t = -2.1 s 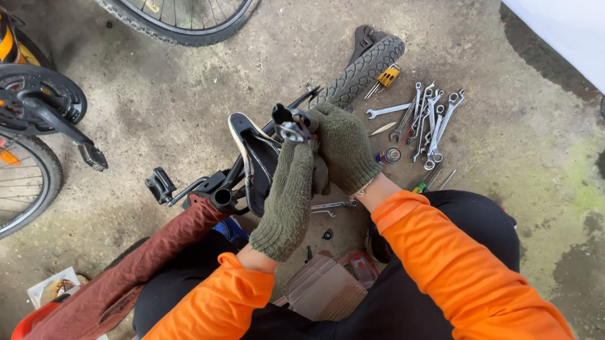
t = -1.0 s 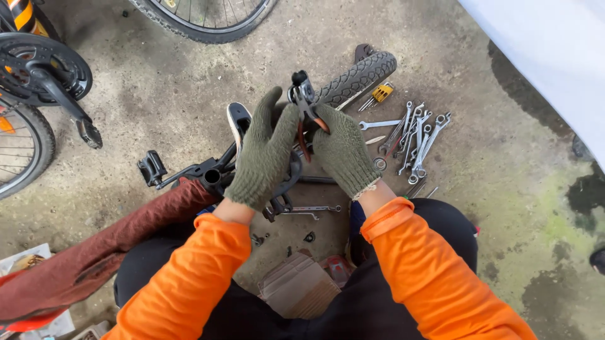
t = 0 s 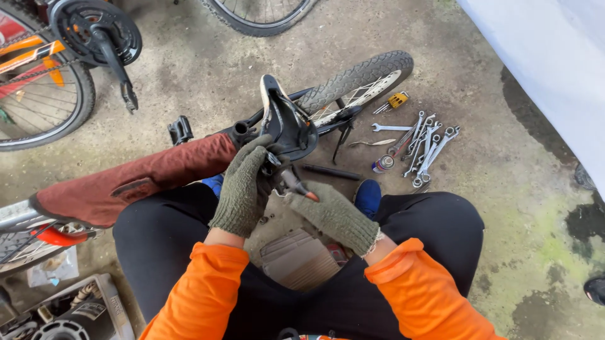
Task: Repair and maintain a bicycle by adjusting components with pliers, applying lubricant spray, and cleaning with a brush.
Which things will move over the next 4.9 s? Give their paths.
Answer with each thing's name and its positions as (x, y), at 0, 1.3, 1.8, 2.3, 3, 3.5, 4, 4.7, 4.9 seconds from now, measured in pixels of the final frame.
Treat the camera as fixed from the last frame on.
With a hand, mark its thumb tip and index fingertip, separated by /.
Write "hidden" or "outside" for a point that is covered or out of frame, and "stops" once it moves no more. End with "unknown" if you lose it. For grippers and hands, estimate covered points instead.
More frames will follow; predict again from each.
red-handled pliers: (295, 186) (328, 173) (331, 175) (352, 165) (378, 120) stops
black and silver seat clamp: (271, 165) (298, 181) (290, 165) (296, 164) (312, 155) (315, 143) (314, 157) (308, 154) (328, 152)
left hand: (260, 150)/(265, 136) (297, 176)/(305, 156) (294, 169)/(293, 148) (302, 166)/(301, 149) (315, 159)/(312, 140) (321, 152)/(297, 114) (318, 175)/(310, 129) (312, 164)/(318, 141) (332, 169)/(341, 142)
right hand: (293, 202)/(293, 194) (310, 181)/(330, 165) (325, 176)/(328, 173) (351, 165)/(354, 162) (339, 147)/(341, 143) (317, 155)/(314, 130) (316, 165)/(318, 152) (331, 186)/(334, 182) (353, 160)/(356, 154)

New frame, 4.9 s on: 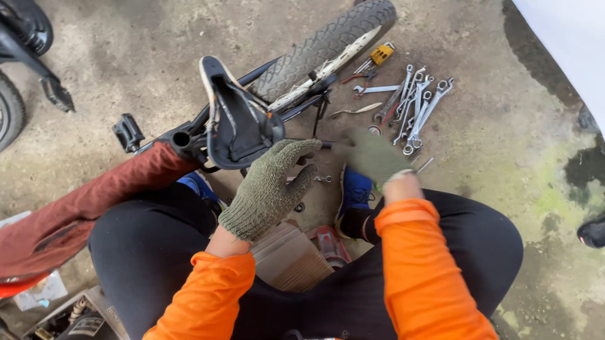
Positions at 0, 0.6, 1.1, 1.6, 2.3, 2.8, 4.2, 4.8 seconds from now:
lubricant spray can with red straw: (374, 131) (374, 131) (368, 144) (374, 143) (352, 172) (345, 288) (308, 320) (311, 317)
white and green toothbrush: (358, 110) (358, 110) (358, 110) (372, 114) (393, 121) (462, 246) (447, 311) (458, 331)
left hand: (312, 178)/(318, 145) (370, 142)/(369, 132) (382, 144)/(373, 126) (383, 140)/(367, 120) (359, 141)/(335, 105) (377, 302)/(353, 241) outside/(294, 323) outside/(300, 327)
right hand: (338, 147)/(342, 136) (428, 139)/(430, 124) (387, 143)/(378, 128) (381, 121)/(377, 117) (383, 141)/(391, 133) (437, 308)/(435, 267) outside/(427, 339) outside

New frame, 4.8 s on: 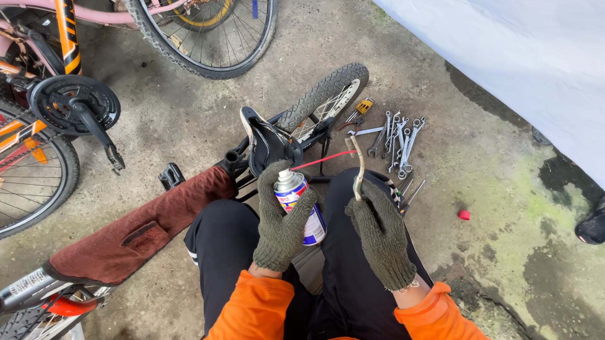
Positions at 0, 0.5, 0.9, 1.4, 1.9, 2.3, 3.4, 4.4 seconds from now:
left hand: (312, 198)/(287, 167) (311, 196)/(284, 165) (315, 198)/(289, 171) (317, 202)/(293, 174) (317, 201)/(294, 175) (321, 201)/(299, 174) (325, 199)/(306, 175) (320, 198)/(296, 176)
right hand: (357, 208)/(357, 187) (361, 207)/(360, 186) (361, 206)/(359, 187) (363, 206)/(360, 184) (363, 205)/(359, 183) (364, 204)/(360, 182) (369, 202)/(351, 187) (361, 205)/(355, 185)

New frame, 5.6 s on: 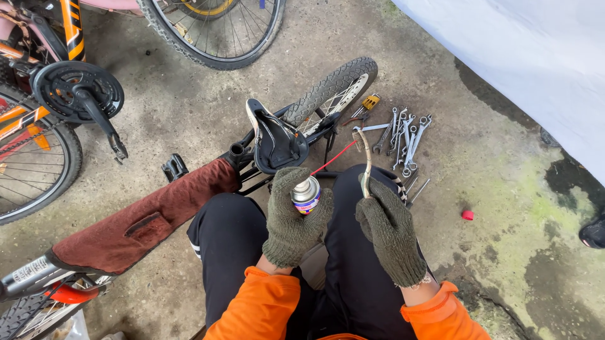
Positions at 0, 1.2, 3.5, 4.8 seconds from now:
lubricant spray can with red straw: (305, 196) (310, 197) (366, 142) hidden
white and green toothbrush: (368, 165) (367, 168) (417, 108) (262, 104)
left hand: (327, 196)/(306, 172) (333, 198)/(314, 175) (370, 150)/(367, 125) (212, 72)/(211, 62)
right hand: (367, 204)/(360, 182) (361, 191)/(351, 210) (425, 136)/(425, 126) (276, 111)/(276, 92)

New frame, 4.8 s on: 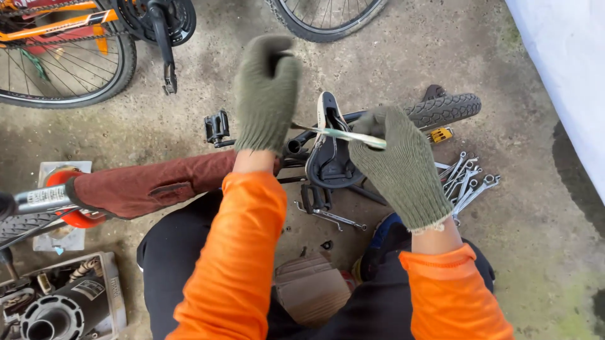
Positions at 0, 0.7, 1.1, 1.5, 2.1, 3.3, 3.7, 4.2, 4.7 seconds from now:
white and green toothbrush: (340, 134) (330, 140) (307, 156) (294, 166) (297, 165) (306, 151) (308, 151) (307, 155) (298, 154)
black bicycle with maroon cloth cover: (293, 148) (287, 152) (286, 159) (285, 166) (288, 167) (298, 163) stops
left hand: (296, 63)/(300, 50) (277, 147)/(272, 139) (259, 188)/(263, 165) (264, 188)/(259, 160) (279, 178)/(269, 158) (285, 176)/(291, 158) (290, 176)/(292, 157) stops
right hand: (353, 151)/(366, 128) (336, 135)/(345, 123) (309, 162)/(315, 148) (296, 168)/(299, 159) (293, 166)/(296, 158) (314, 143)/(317, 132) (316, 139)/(317, 135) (315, 157)/(315, 143) (294, 157)/(293, 142)

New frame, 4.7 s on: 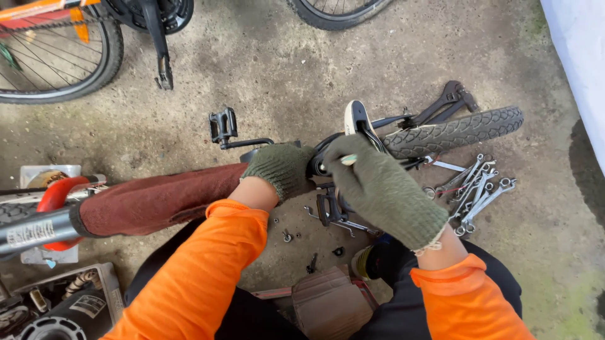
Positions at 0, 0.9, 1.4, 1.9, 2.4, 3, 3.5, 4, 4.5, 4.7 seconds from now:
white and green toothbrush: (338, 162) (344, 150) (357, 144) (347, 150) (347, 151) (361, 145) (346, 144) (387, 140) (353, 148) (364, 150)
left hand: (314, 179)/(307, 156) (319, 174)/(305, 163) (316, 177)/(308, 152) (328, 177)/(333, 149) (329, 178)/(336, 153) (322, 175)/(328, 140) (324, 167)/(333, 134) stops
right hand: (334, 165)/(333, 149) (349, 152)/(344, 146) (365, 144)/(363, 134) (358, 157)/(346, 146) (355, 156)/(344, 144) (376, 142)/(365, 136) (356, 141)/(349, 129) (402, 112)/(411, 101) (345, 137)/(348, 127) (362, 130)/(349, 130)

